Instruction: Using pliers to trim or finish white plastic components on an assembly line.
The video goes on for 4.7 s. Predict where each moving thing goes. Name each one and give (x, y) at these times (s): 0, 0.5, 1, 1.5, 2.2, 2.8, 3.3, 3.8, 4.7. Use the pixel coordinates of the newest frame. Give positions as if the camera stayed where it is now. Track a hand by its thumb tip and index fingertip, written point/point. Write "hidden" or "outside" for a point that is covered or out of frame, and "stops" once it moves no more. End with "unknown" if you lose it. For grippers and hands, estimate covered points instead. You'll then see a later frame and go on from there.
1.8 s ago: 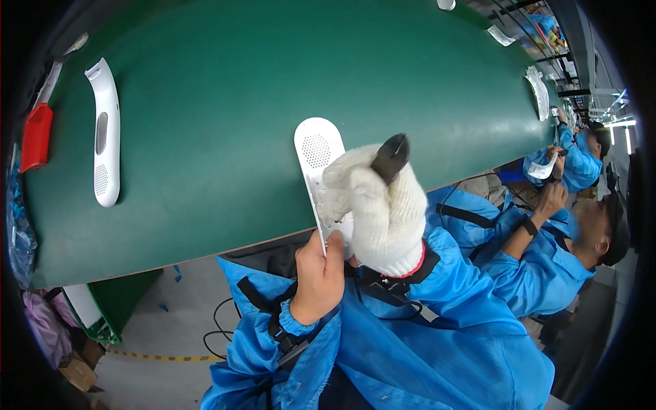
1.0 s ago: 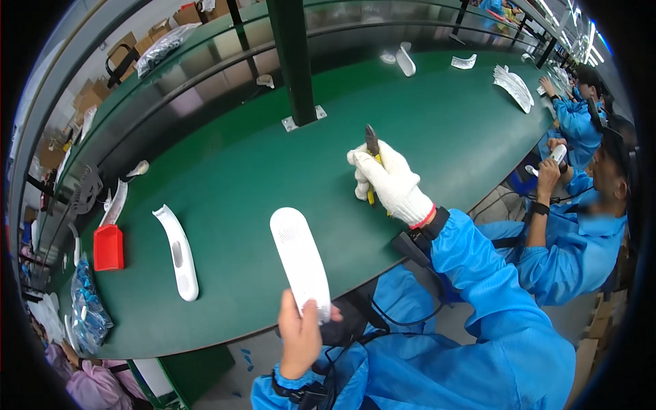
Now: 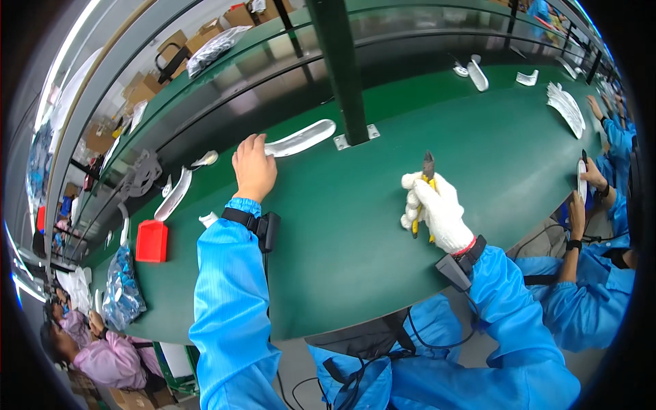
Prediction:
yellow-handled cutting pliers: (426, 193) (429, 191) (430, 192) (428, 194) (425, 190) (429, 189) (413, 238) (380, 272) (376, 279)
curved white plastic shell: (296, 141) (374, 144) stops
curved white plastic shell: (174, 195) (174, 195) (174, 195) (192, 186) (273, 238) (308, 292) (375, 327) (380, 323) (377, 320)
left hand: (267, 157)/(263, 137) (227, 264)/(228, 246) (202, 206)/(196, 189) (207, 177)/(203, 163) (294, 248)/(290, 236) (307, 279)/(326, 269) (361, 325)/(397, 316) (369, 311)/(406, 306) (365, 309)/(403, 302)
right hand: (418, 181)/(409, 184) (422, 176)/(412, 179) (424, 176)/(415, 179) (423, 180)/(414, 181) (419, 173)/(410, 178) (431, 167)/(413, 176) (409, 219)/(394, 225) (370, 260)/(359, 266) (365, 267)/(359, 274)

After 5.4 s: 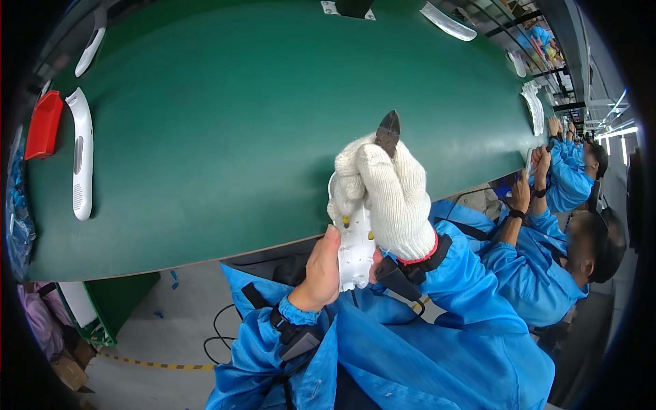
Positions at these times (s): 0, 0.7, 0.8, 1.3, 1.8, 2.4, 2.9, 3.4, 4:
yellow-handled cutting pliers: (377, 169) (376, 169) (373, 173) (395, 170) (390, 178) (388, 192) (385, 203) (387, 193) (391, 192)
curved white plastic shell: (354, 234) (351, 230) (350, 232) (353, 225) (347, 229) (329, 212) (332, 196) (337, 195) (345, 195)
left hand: (326, 221)/(372, 230) (326, 219)/(364, 214) (323, 218)/(363, 214) (328, 222)/(376, 235) (327, 230)/(362, 220) (333, 253)/(346, 253) (345, 241)/(358, 238) (346, 240)/(361, 239) (351, 243)/(361, 236)
right hand: (367, 148)/(346, 161) (365, 147)/(346, 157) (365, 149)/(346, 159) (388, 146)/(368, 154) (383, 155)/(363, 160) (393, 162)/(364, 168) (384, 173)/(360, 186) (386, 165)/(365, 178) (384, 173)/(370, 170)

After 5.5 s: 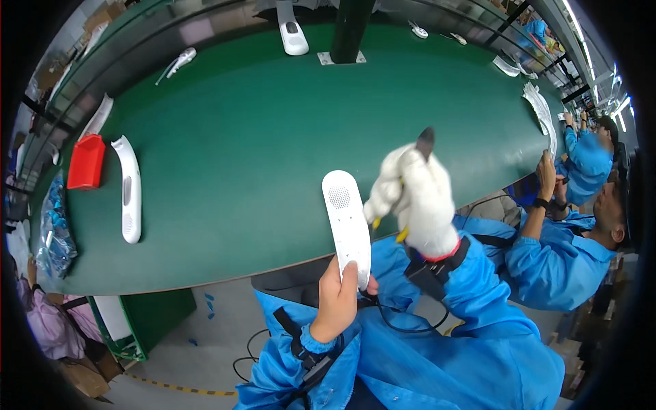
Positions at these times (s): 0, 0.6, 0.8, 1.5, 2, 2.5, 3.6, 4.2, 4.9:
yellow-handled cutting pliers: (410, 182) (408, 116) (411, 116) (407, 115) (408, 82) (389, 38) (424, 127) (333, 151) (367, 165)
curved white plastic shell: (347, 228) (271, 56) outside (302, 20) stops
curved white plastic shell: (291, 29) (291, 29) (291, 29) (291, 29) (291, 29) (376, 35) (342, 150) (326, 230) (341, 249)
left hand: (350, 261)/(363, 258) (214, 108)/(216, 104) (204, 56)/(211, 44) (237, 115)/(230, 92) (235, 117)/(228, 102) (239, 117)/(232, 100) (295, 146)/(293, 114) (288, 222)/(349, 221) (313, 253)/(359, 249)
right hand: (404, 152)/(385, 166) (405, 93)/(394, 102) (406, 94)/(395, 104) (403, 92)/(393, 101) (391, 72)/(394, 81) (382, 46)/(388, 43) (398, 135)/(395, 125) (308, 168)/(311, 156) (357, 147)/(340, 157)

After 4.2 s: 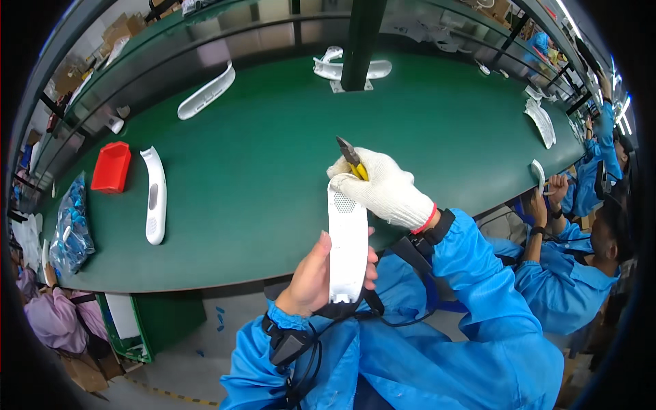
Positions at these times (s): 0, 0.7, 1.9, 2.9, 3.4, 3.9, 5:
yellow-handled cutting pliers: (359, 169) (387, 180) (351, 204) (369, 202) (369, 204) (373, 193) (370, 219)
curved white plastic shell: (347, 242) (356, 256) (356, 259) (357, 255) (359, 257) (360, 253) (348, 231)
left hand: (322, 227)/(371, 229) (339, 259)/(379, 257) (343, 263)/(375, 268) (346, 262)/(380, 267) (347, 265)/(376, 266) (365, 290)/(370, 277) (363, 263)/(371, 262)
right hand: (338, 183)/(340, 174) (380, 165)/(365, 174) (339, 187)/(333, 202) (360, 185)/(353, 198) (358, 187)/(352, 197) (366, 171)/(355, 184) (360, 202)/(356, 205)

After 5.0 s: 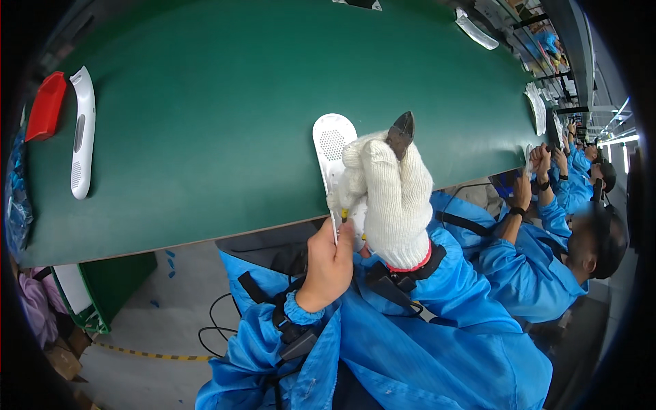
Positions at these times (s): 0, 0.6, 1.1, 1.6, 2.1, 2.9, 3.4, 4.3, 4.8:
yellow-handled cutting pliers: (381, 172) (380, 160) (388, 167) (398, 159) (390, 156) (391, 166) (425, 135) (474, 32) (460, 121)
curved white plastic shell: (336, 179) (335, 176) (336, 176) (338, 180) (340, 180) (339, 179) (330, 191) (144, 90) (133, 111)
curved white plastic shell: (462, 17) (462, 17) (462, 17) (462, 17) (462, 17) (462, 17) (462, 17) (481, 21) (449, 50)
left hand: (348, 222)/(357, 219) (347, 214)/(359, 216) (348, 219)/(357, 219) (345, 216)/(360, 219) (348, 221)/(362, 225) (350, 220)/(363, 227) (340, 226)/(352, 226) (128, 121)/(124, 109) (192, 151)/(185, 117)
right hand: (373, 146)/(361, 147) (373, 130)/(358, 142) (382, 140)/(365, 145) (394, 133)/(370, 147) (383, 135)/(363, 145) (385, 138)/(366, 147) (409, 118)/(394, 114) (466, 24)/(466, 27) (452, 114)/(451, 102)

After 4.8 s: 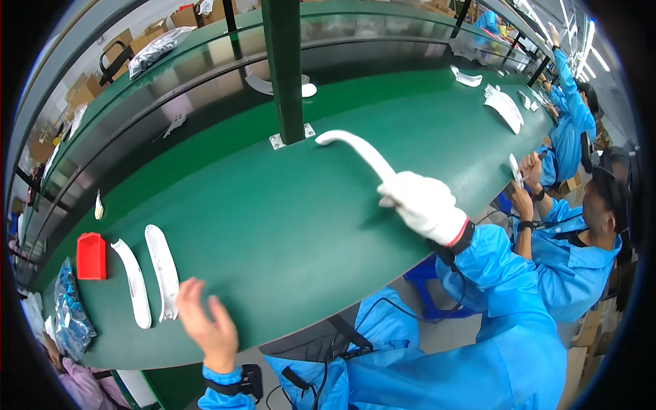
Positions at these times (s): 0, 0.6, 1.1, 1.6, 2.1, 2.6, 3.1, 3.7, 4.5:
yellow-handled cutting pliers: (402, 203) (373, 286) (347, 304) (332, 271) (311, 282) (313, 278) (314, 285) (328, 266) (331, 275)
curved white plastic shell: (361, 150) (313, 280) (314, 321) (330, 322) stops
left hand: (209, 301)/(197, 283) (293, 306)/(291, 266) (309, 332)/(336, 313) (314, 327)/(352, 311) (311, 316)/(344, 299) (313, 316)/(346, 300) (311, 316)/(343, 298) (313, 317)/(350, 305) (314, 318)/(352, 307)
right hand: (392, 200)/(386, 192) (369, 292)/(367, 277) (347, 297)/(332, 290) (324, 248)/(305, 259) (294, 270)/(289, 278) (296, 263)/(293, 274) (298, 269)/(295, 277) (311, 250)/(308, 259) (314, 259)/(311, 264)

